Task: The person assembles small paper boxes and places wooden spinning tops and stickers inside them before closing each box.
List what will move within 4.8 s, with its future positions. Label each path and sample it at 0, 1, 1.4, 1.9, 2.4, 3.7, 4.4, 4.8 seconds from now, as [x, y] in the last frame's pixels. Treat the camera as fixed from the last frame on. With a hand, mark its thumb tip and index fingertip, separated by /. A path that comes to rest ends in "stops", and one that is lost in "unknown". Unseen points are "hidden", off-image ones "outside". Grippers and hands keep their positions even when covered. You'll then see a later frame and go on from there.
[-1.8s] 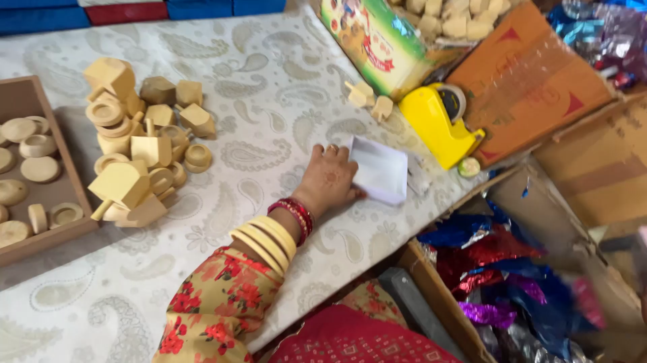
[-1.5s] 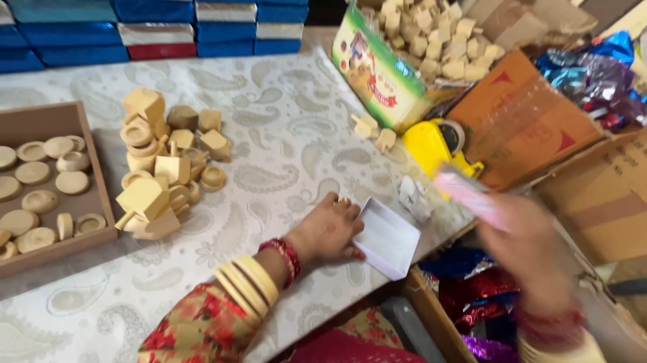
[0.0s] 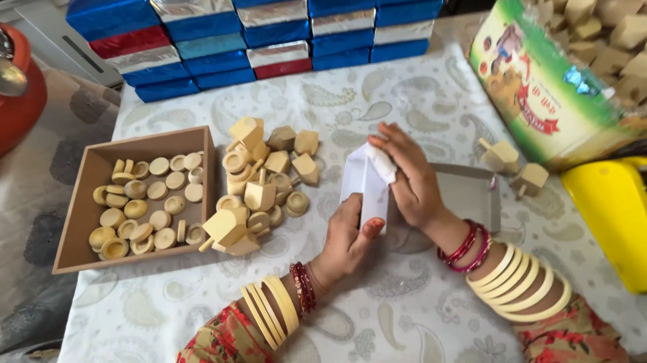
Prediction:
small white paper box: [364, 187] [357, 214] [388, 216] [386, 230] [385, 249] [383, 230] [391, 199] [391, 204]
small white wiping cloth: [381, 161] [349, 211] [382, 204] [342, 220] [358, 228] hidden [336, 234] [410, 168]
left hand: [371, 213]/[370, 203] [404, 273]/[387, 229] [407, 277]/[407, 241] [400, 265]/[408, 235] [405, 299]/[413, 240] [395, 257]/[403, 223] [391, 260]/[402, 235] [385, 250]/[388, 217]
right hand: [390, 170]/[373, 142] [378, 238]/[357, 231] [424, 202]/[405, 195] [397, 236]/[367, 217] [391, 254]/[394, 247] [391, 251]/[365, 218] [388, 273]/[357, 226] [439, 144]/[416, 146]

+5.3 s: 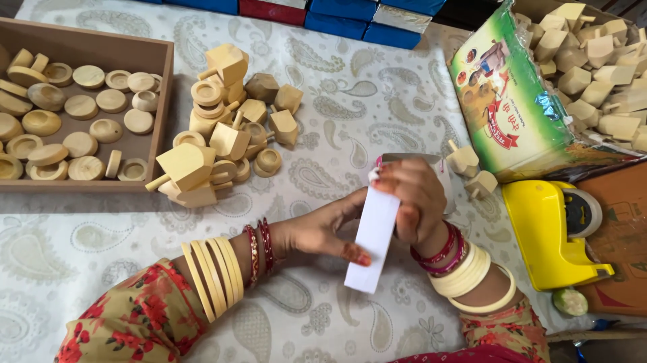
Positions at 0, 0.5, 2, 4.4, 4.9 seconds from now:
small white paper box: [372, 237] [383, 190] [351, 184] [347, 181] [333, 188]
small white wiping cloth: [375, 176] [395, 142] [364, 176] [350, 171] [333, 175]
left hand: [362, 263]/[394, 191] [353, 238]/[382, 209] [341, 228]/[343, 141] unknown
right hand: [410, 206]/[381, 182] [429, 156]/[391, 147] [371, 190]/[364, 184] [356, 189]/[357, 175] [345, 179]/[352, 181]

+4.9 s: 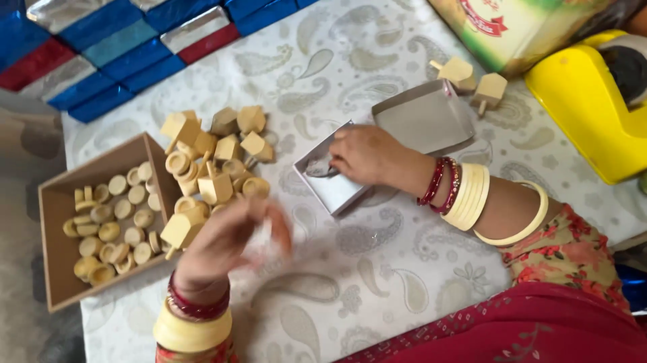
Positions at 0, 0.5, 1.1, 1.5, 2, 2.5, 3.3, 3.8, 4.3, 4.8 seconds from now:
small white paper box: [336, 173] [340, 165] [340, 165] [349, 165] [364, 175] [366, 176] [362, 165] [355, 161] [354, 155] [352, 137]
small white wiping cloth: [320, 166] [324, 159] [319, 165] [324, 204] [326, 184] [327, 176] [319, 199] [312, 186] [316, 198] [304, 172]
left hand: [255, 257]/[277, 238] outside/[442, 353] outside [342, 241]/[280, 173] [333, 233]/[298, 167] [335, 232]/[302, 166] [323, 233]/[295, 168] [318, 227]/[284, 166] [316, 223]/[286, 165] [316, 211]/[278, 165]
right hand: [332, 165]/[343, 163] [338, 164]/[338, 152] [333, 167]/[331, 155] [336, 207]/[326, 205] [333, 193]/[321, 181] [330, 182]/[328, 168] [330, 210]/[319, 200] [354, 153]/[340, 157] [335, 201]/[313, 187] [314, 168]/[302, 159]

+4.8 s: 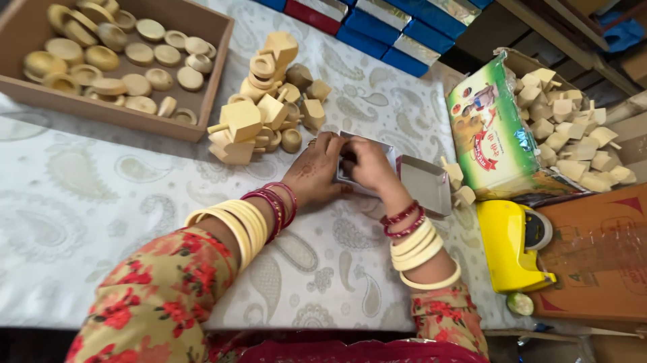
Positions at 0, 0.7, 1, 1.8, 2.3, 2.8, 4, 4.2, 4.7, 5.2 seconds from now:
small white paper box: [366, 161] [353, 130] [349, 132] [356, 126] [361, 130] [364, 133] [361, 112] [360, 108] [375, 115] [368, 112]
small white wiping cloth: [347, 158] [350, 136] [346, 126] [347, 130] [348, 133] [401, 107] hidden hidden [375, 151] [401, 119]
left hand: [347, 191]/[346, 139] [331, 152]/[327, 135] [341, 153]/[333, 135] [342, 160]/[339, 130] [341, 159]/[342, 117] [347, 157]/[348, 148] [353, 86]/[347, 91] [347, 74]/[336, 98] [353, 76]/[351, 83] [371, 113]/[354, 98]
right hand: [345, 162]/[339, 150] [340, 144]/[332, 126] [350, 130]/[340, 119] [342, 143]/[334, 134] [341, 140]/[340, 119] [413, 107]/[408, 101] [362, 97]/[361, 68] [376, 87]/[365, 70] [426, 73]/[405, 86] [427, 77]/[419, 74]

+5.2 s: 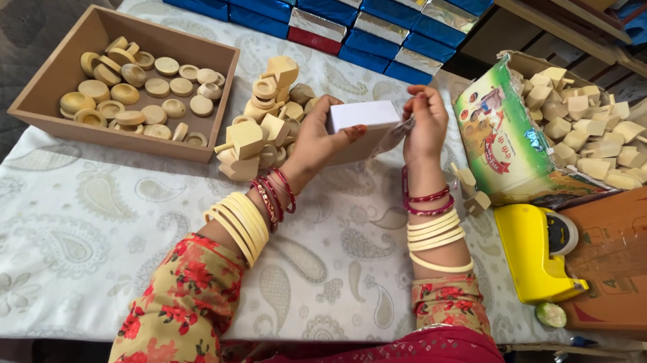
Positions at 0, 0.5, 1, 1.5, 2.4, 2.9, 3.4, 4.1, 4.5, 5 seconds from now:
small white paper box: [362, 130] [339, 128] [339, 142] [360, 159] [360, 167] stops
small white wiping cloth: [396, 134] [374, 141] [375, 150] [397, 126] [379, 119] [388, 123] [378, 119] [397, 107] [423, 96] [413, 98]
left hand: [364, 131]/[348, 118] [334, 111]/[322, 106] [334, 115]/[326, 113] [374, 142]/[355, 88] [362, 113]/[365, 103] [354, 105]/[369, 101] [371, 118]/[356, 87] [383, 142]/[377, 138] [388, 143]/[376, 136] [370, 116]/[368, 113]
right hand: [419, 92]/[411, 90] [363, 161]/[377, 128] [370, 160]/[361, 139] [407, 111]/[406, 98] [432, 132]/[407, 70] [402, 125]/[386, 110] [387, 127]/[381, 115] [407, 110]/[413, 110] [442, 98]/[438, 86] [429, 100]/[428, 92]

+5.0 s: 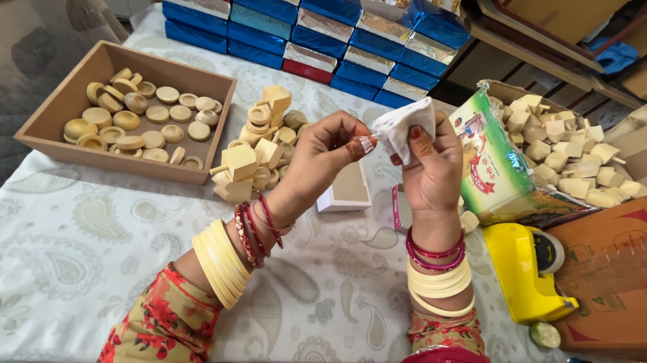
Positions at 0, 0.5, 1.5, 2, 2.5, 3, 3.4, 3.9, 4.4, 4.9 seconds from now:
small white paper box: [345, 185] [345, 185] [339, 176] [358, 171] [382, 119] [479, 98] [445, 81] [475, 83] [469, 141] [456, 155]
small white wiping cloth: [405, 127] [406, 118] [355, 159] [358, 181] [394, 161] [466, 128] [444, 140] [483, 131] hidden hidden
left hand: [368, 142]/[366, 140] [250, 139]/[285, 170] [337, 209]/[325, 134] [348, 211]/[360, 133] [371, 176]/[336, 72] [448, 137]/[487, 48] [436, 137]/[468, 56] [400, 72]/[444, 90] [453, 195]/[459, 82] [442, 155]/[473, 139]
right hand: [419, 129]/[418, 121] [419, 118]/[416, 108] [361, 159]/[362, 147] [361, 183]/[365, 171] [397, 168]/[398, 152] [463, 127]/[471, 117] [450, 141]/[453, 130] [491, 127]/[514, 116] [453, 134]/[464, 124] [458, 137]/[479, 150]

